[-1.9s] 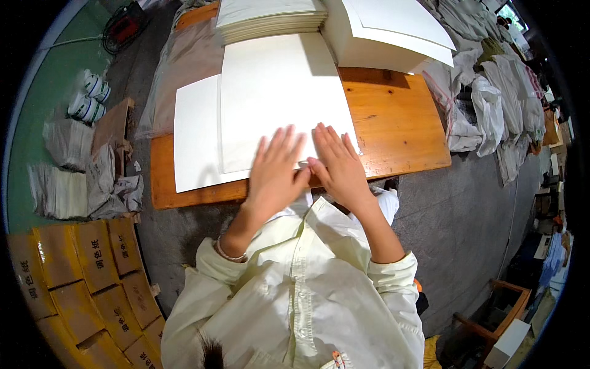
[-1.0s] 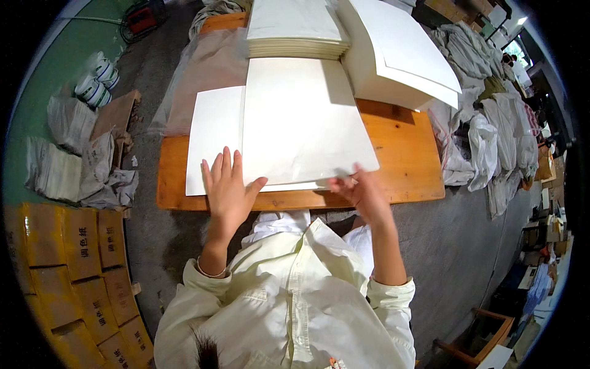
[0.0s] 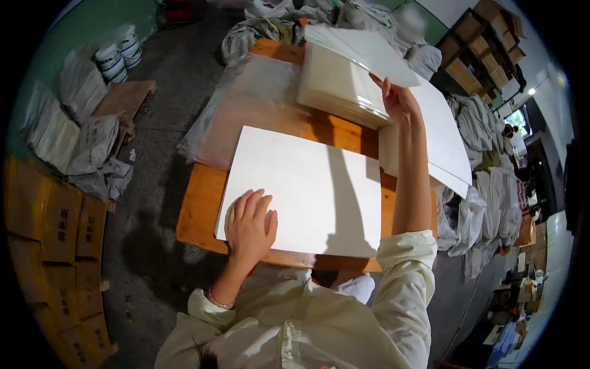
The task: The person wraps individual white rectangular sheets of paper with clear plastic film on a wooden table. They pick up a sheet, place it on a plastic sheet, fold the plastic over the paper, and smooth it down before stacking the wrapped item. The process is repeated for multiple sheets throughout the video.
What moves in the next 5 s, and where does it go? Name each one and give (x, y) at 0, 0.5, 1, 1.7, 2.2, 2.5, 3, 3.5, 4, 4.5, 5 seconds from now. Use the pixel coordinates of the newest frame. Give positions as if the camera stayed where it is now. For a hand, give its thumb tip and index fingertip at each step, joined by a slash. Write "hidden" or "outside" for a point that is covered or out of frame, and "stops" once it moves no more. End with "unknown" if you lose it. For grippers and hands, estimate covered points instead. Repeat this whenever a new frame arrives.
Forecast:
plastic-wrapped pack of white paper: (361, 54) (346, 71) stops
left hand: (273, 212)/(268, 197) (271, 214)/(266, 198) (272, 214)/(266, 199) (324, 249)/(332, 223) (312, 221)/(314, 211) (323, 240)/(335, 223) (316, 227)/(319, 216) (321, 229)/(327, 221) (316, 231)/(331, 221) (317, 234)/(332, 221) (317, 228)/(336, 221)
right hand: (385, 76)/(386, 78) (373, 98)/(370, 99) (377, 163)/(377, 161) (388, 216)/(378, 211) (374, 238)/(377, 216) (366, 241)/(379, 212) stops

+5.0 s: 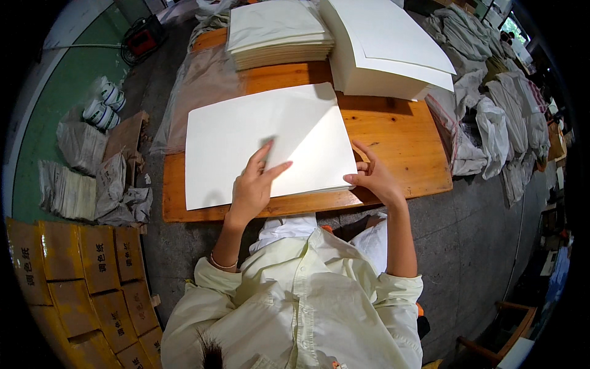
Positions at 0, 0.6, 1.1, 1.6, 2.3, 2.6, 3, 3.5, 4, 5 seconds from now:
left hand: (274, 173)/(287, 159) (282, 179)/(293, 166) (283, 179)/(294, 165) (277, 178)/(290, 162) (276, 178)/(282, 156) (278, 180)/(291, 162) (282, 184)/(293, 165) (278, 179)/(293, 163) (278, 179)/(294, 164) (273, 179)/(288, 163)

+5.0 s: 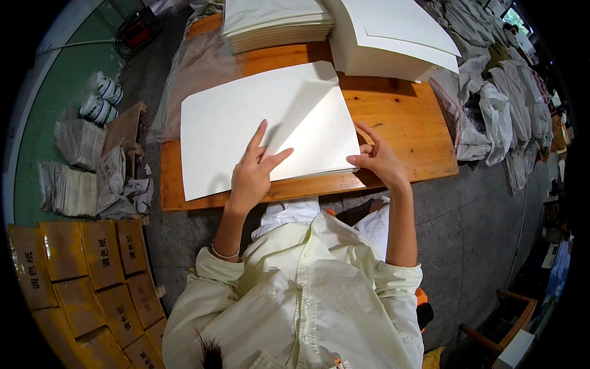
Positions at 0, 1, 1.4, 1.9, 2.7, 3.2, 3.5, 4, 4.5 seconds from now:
left hand: (274, 162)/(289, 145) (269, 157)/(291, 144) (269, 158)/(287, 144) (268, 158)/(286, 146) (282, 160)/(287, 137) (241, 134)/(236, 116) (156, 118)/(154, 127) (160, 117)/(155, 120) (156, 107)/(150, 111)
right hand: (349, 159)/(355, 127) (348, 158)/(355, 127) (351, 158)/(357, 127) (351, 157)/(357, 127) (378, 114)/(365, 113) (350, 110)/(342, 119) (342, 115)/(338, 114) (340, 113)/(334, 116) (344, 116)/(338, 113)

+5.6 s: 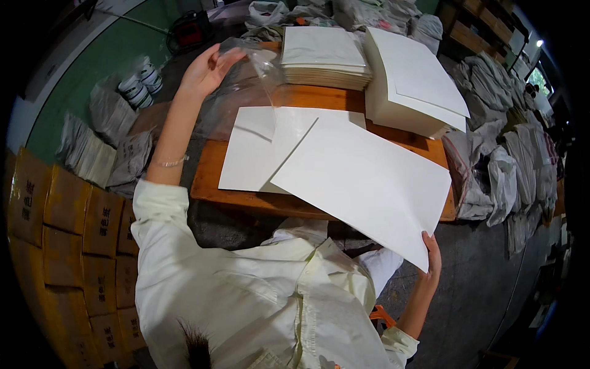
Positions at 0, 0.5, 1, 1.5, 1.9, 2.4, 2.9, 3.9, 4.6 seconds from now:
bunch of white paper sheets: (369, 183) (402, 196) (371, 248) (367, 256) (369, 228) (364, 224) (360, 228) (358, 245) (366, 240)
clear plastic bag: (254, 97) (283, 155) (286, 154) (294, 154) (292, 154) (286, 152) (292, 151) (298, 154) (296, 153)
left hand: (215, 45)/(212, 60) (224, 191)/(237, 197) (272, 193)/(261, 191) (291, 184)/(288, 181) (290, 180)/(292, 175) (271, 197)/(277, 187) (268, 199)/(278, 188) (264, 202)/(270, 192) (275, 202)/(274, 195)
right hand: (423, 232)/(420, 222) (446, 264)/(444, 255) (440, 286)/(434, 277) (435, 292)/(428, 284) (428, 274)/(423, 265) (411, 278)/(408, 270) (406, 288)/(404, 279) (397, 312)/(396, 302) (402, 309)/(402, 301)

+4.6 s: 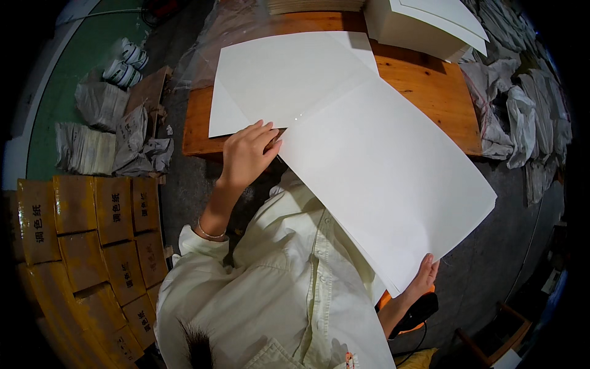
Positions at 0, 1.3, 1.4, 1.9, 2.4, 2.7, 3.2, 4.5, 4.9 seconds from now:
bunch of white paper sheets: (387, 175) (376, 163) (380, 162) (378, 156) (373, 155) (370, 147) (378, 148) (329, 118) (326, 106)
clear plastic bag: (291, 81) (295, 77) (298, 74) (299, 75) (300, 75) (297, 76) (298, 77) (318, 102) (326, 106)
left hand: (276, 141)/(273, 132) (298, 116)/(303, 102) (306, 112)/(312, 99) (320, 92)/(320, 96) (322, 93)/(324, 95) (318, 98)/(319, 97) (336, 99)/(327, 101) (383, 154)/(370, 156) (383, 176)/(372, 174)
right hand: (431, 258)/(430, 247) (414, 240)/(412, 230) (415, 239)/(412, 229) (418, 232)/(415, 221) (413, 226)/(410, 214) (411, 220)/(406, 210) (423, 224)/(418, 213) (393, 188)/(382, 179) (372, 169)/(362, 158)

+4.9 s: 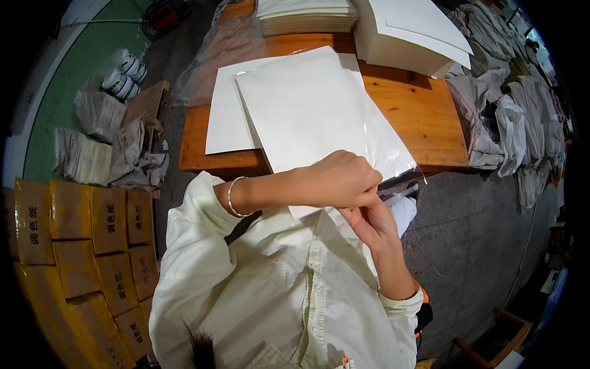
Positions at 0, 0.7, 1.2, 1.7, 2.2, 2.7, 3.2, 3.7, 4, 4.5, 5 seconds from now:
bunch of white paper sheets: (315, 125) (316, 89) (310, 89) (314, 89) (311, 89) (310, 90) (311, 90) (307, 96) stops
clear plastic bag: (315, 125) (316, 95) (311, 95) (314, 95) (312, 96) (311, 97) (312, 97) (307, 101) (307, 101) (305, 98) (305, 96)
thin adhesive backing strip: hidden hidden hidden hidden hidden (314, 171) (315, 169) (482, 264) hidden hidden hidden
left hand: (368, 191)/(358, 189) (252, 175)/(251, 187) (258, 167)/(271, 175) (258, 171)/(268, 178) (253, 169)/(264, 174) (248, 170)/(259, 174) (249, 164)/(259, 175) (232, 170)/(232, 171) (250, 169)/(242, 144) (250, 167)/(248, 158) (249, 167)/(246, 159)
right hand: (358, 184)/(348, 175) (324, 130)/(313, 133) (294, 181)/(289, 170) (271, 177)/(268, 167) (276, 185)/(278, 174) (264, 175)/(262, 166) (262, 184)/(261, 176) (487, 268)/(490, 269) (425, 177)/(433, 160) (374, 168)/(371, 156) (374, 164)/(375, 159)

